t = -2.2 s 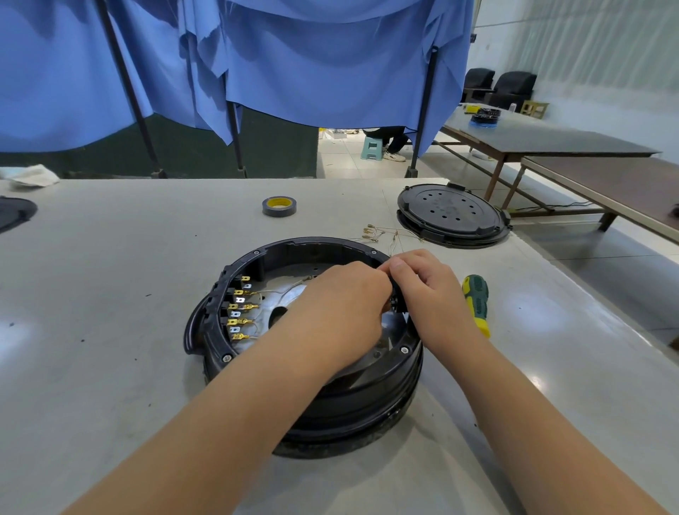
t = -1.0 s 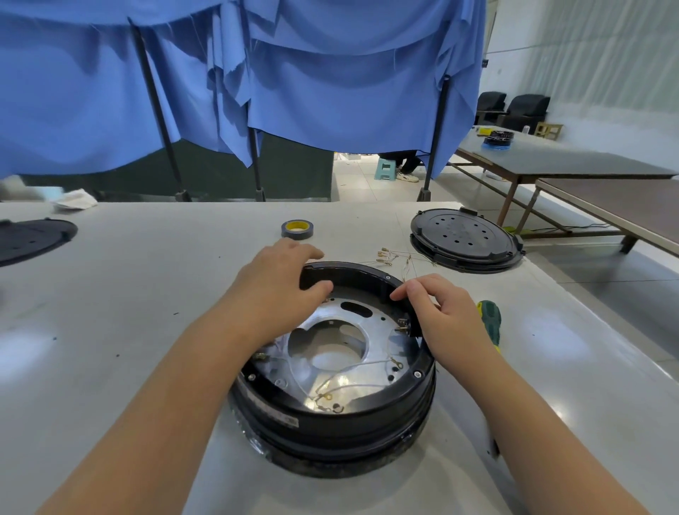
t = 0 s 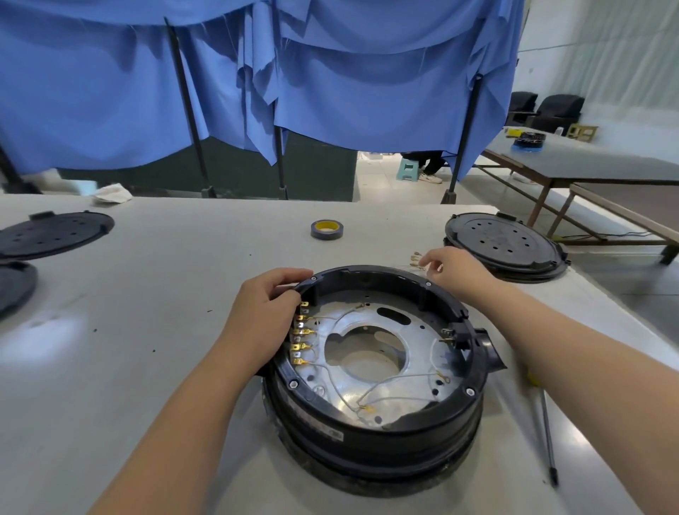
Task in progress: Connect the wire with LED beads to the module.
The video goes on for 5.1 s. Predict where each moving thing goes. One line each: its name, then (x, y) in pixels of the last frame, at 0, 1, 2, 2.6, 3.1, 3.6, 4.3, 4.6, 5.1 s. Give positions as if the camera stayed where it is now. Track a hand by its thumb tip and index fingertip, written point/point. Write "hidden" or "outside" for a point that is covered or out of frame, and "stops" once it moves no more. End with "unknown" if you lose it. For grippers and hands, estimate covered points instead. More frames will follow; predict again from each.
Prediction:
bunch of white wires with brass terminals: (420, 261) (422, 251) (321, 265) (337, 272) (346, 274) (352, 281) (353, 285) (353, 293) (358, 295)
left hand: (292, 294)/(318, 273) (290, 294)/(319, 276) (313, 249)/(334, 270) (326, 270)/(334, 285) (341, 273)/(347, 283) (347, 296)/(348, 310) (356, 297)/(353, 319) (346, 292)/(352, 309) (342, 300)/(347, 315)
right hand: (432, 266)/(419, 266) (428, 239)/(422, 240) (326, 290)/(319, 284) (356, 262)/(351, 247) (359, 265)/(349, 260) (359, 260)/(353, 269) (358, 266)/(354, 277) (345, 284)/(346, 283) (347, 291)/(355, 283)

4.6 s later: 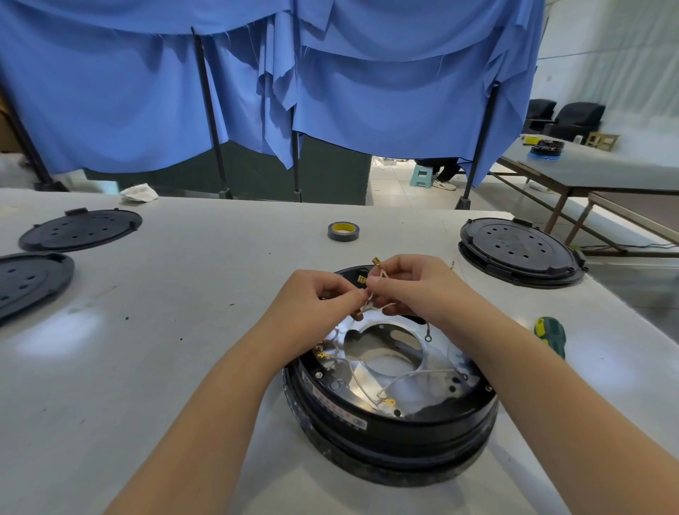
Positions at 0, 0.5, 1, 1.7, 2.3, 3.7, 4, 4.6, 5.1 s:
bunch of white wires with brass terminals: (372, 290) (377, 292) (387, 282) (386, 282) (377, 293) (339, 319) stops
left hand: (366, 288)/(371, 305) (362, 296)/(366, 310) (378, 284)/(376, 305) (365, 278)/(374, 294) (325, 262)/(336, 263) (325, 281)/(322, 288) stops
right hand: (364, 281)/(365, 280) (367, 288)/(374, 280) (386, 267)/(389, 266) (380, 275)/(384, 272) (370, 291)/(375, 286) (336, 310)/(338, 311) (333, 310)/(336, 309) (329, 306)/(332, 310) (326, 306)/(328, 309)

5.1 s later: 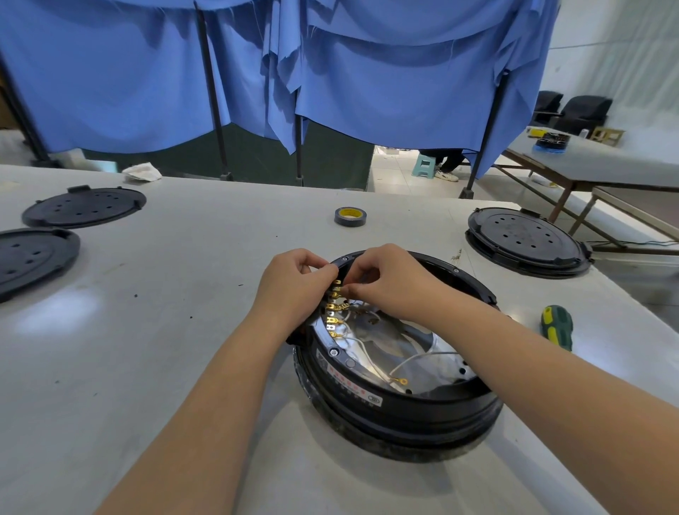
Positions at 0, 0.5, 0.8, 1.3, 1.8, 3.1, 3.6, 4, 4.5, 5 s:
right hand: (337, 288)/(340, 291) (339, 287)/(341, 293) (345, 281)/(342, 281) (342, 308)/(338, 309) (340, 302)/(345, 303) (340, 302)/(347, 303) (338, 302)/(344, 304) (334, 301)/(345, 303) (342, 297)/(348, 299) (343, 294)/(348, 298)

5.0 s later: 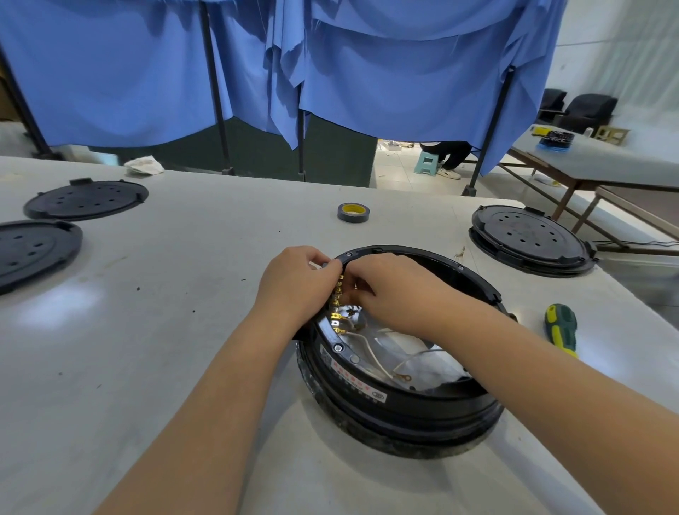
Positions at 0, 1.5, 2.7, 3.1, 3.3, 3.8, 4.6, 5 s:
left hand: (336, 260)/(338, 270) (336, 257)/(326, 278) (335, 257)/(316, 282) (332, 263)/(309, 284) (334, 261)/(316, 287) (333, 269)/(334, 276) (335, 274)/(336, 272) (335, 274)/(336, 272)
right hand: (346, 290)/(351, 294) (338, 315)/(348, 317) (347, 310)/(353, 317) (354, 302)/(361, 309) (351, 306)/(356, 313) (337, 307)/(343, 311) (342, 306)/(345, 313) (343, 305)/(344, 312)

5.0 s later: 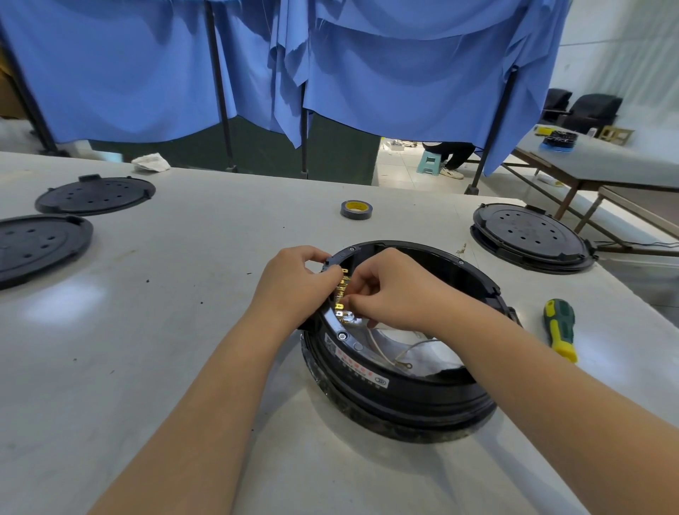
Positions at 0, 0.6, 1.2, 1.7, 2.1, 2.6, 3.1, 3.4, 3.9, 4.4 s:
right hand: (346, 297)/(347, 304) (346, 299)/(348, 304) (344, 322)/(342, 318) (337, 320)/(343, 320) (339, 322)/(347, 320) (341, 320)/(356, 322) (337, 320)/(351, 322) (338, 319)/(349, 323) stops

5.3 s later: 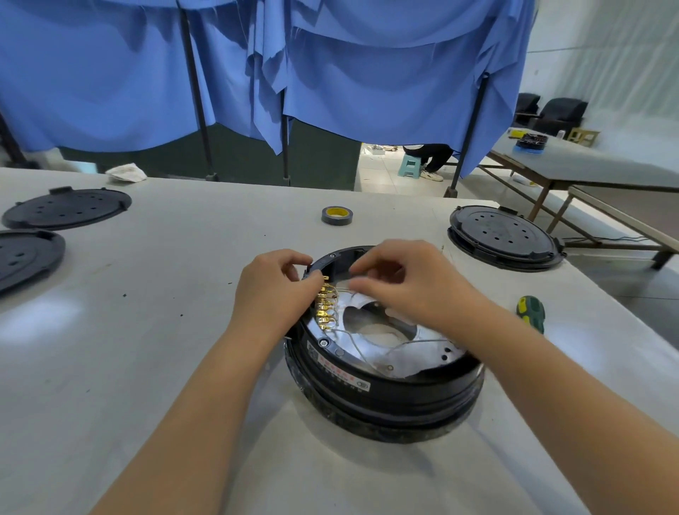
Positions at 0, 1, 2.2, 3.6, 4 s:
single white wire with brass terminal: hidden (437, 260) (360, 239) (350, 237) (366, 248)
left hand: (318, 270)/(317, 260) (317, 277)/(321, 260) (344, 255)/(340, 252) (334, 240)/(341, 246) (352, 248)/(353, 255)
right hand: (347, 283)/(347, 276) (426, 265)/(428, 267) (385, 240)/(386, 243) (431, 238)/(418, 237) (424, 254)/(421, 257)

